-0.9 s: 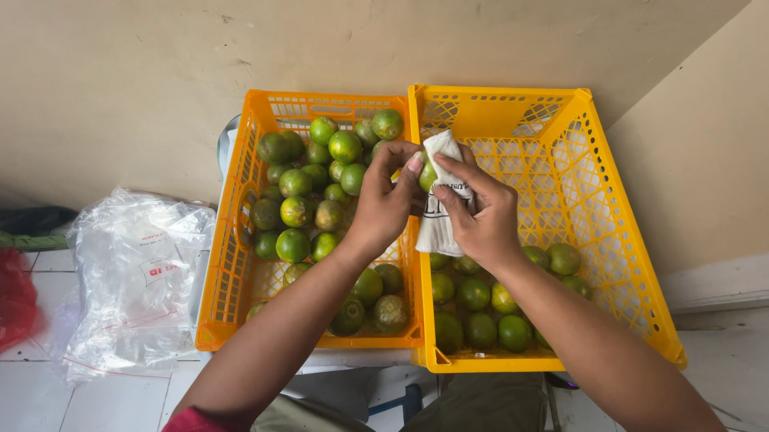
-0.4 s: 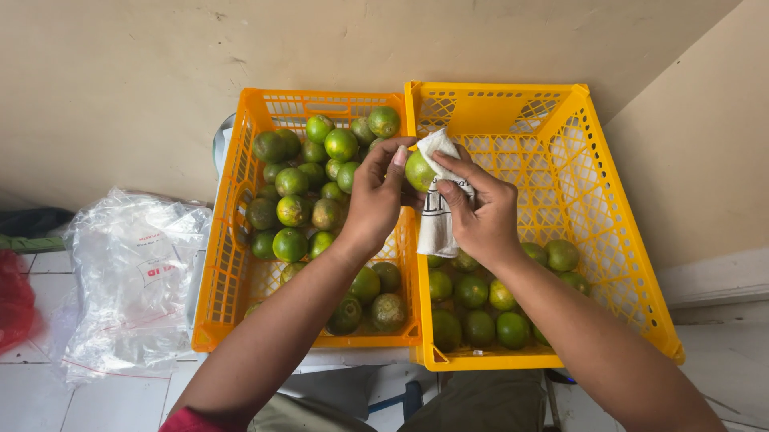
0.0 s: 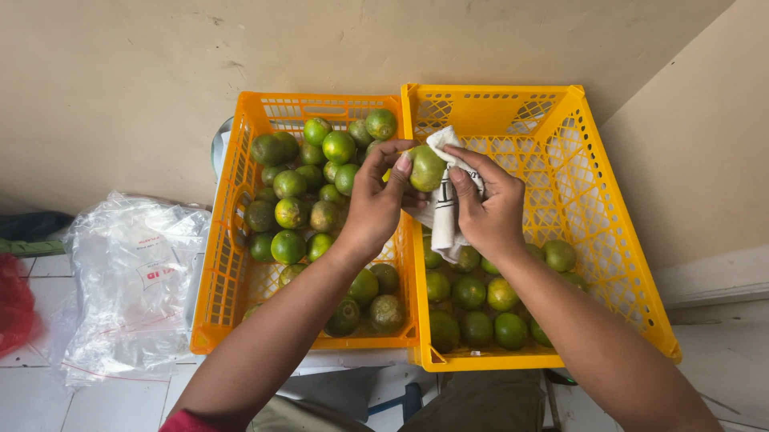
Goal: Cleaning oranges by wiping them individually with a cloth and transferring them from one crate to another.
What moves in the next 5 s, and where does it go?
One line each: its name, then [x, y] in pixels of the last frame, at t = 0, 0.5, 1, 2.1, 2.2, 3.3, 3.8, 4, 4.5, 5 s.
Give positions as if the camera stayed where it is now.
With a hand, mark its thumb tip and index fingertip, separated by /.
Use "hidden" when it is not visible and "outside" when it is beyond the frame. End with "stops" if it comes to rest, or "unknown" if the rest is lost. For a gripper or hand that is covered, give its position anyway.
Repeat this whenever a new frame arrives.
green orange: [424, 168] [431, 170] [432, 166] [420, 152] [420, 151] [432, 171] [429, 176] [440, 176] [443, 181] [437, 176]
white printed cloth: [448, 194] [453, 195] [442, 205] [477, 180] [479, 180] [440, 193] [439, 186] [449, 198] [451, 206] [447, 200]
left hand: [402, 158]/[411, 143] [406, 162]/[418, 147] [428, 172]/[425, 142] [413, 157]/[408, 128] [414, 157]/[409, 129] [425, 173]/[429, 150] [405, 170]/[423, 155] [441, 190]/[439, 158] [440, 191]/[437, 157] [418, 176]/[430, 159]
right hand: [455, 172]/[443, 153] [458, 169]/[452, 154] [455, 168]/[441, 134] [506, 140]/[508, 168] [517, 134]/[515, 166] [443, 186]/[438, 136] [449, 188]/[431, 142] [469, 177]/[444, 139] [476, 170]/[443, 144] [466, 175]/[441, 142]

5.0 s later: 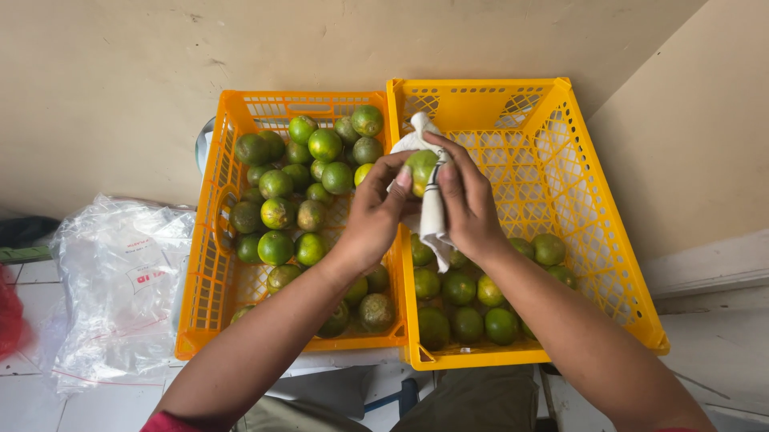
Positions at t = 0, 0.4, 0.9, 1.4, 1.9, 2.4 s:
left hand: [404, 172]/[416, 154] [410, 174]/[408, 147] [406, 171]/[409, 145] [420, 182]/[419, 150] [415, 178]/[422, 147] [403, 173]/[411, 142]
right hand: [450, 170]/[425, 136] [432, 179]/[417, 137] [426, 184]/[412, 145] [447, 170]/[426, 145] stops

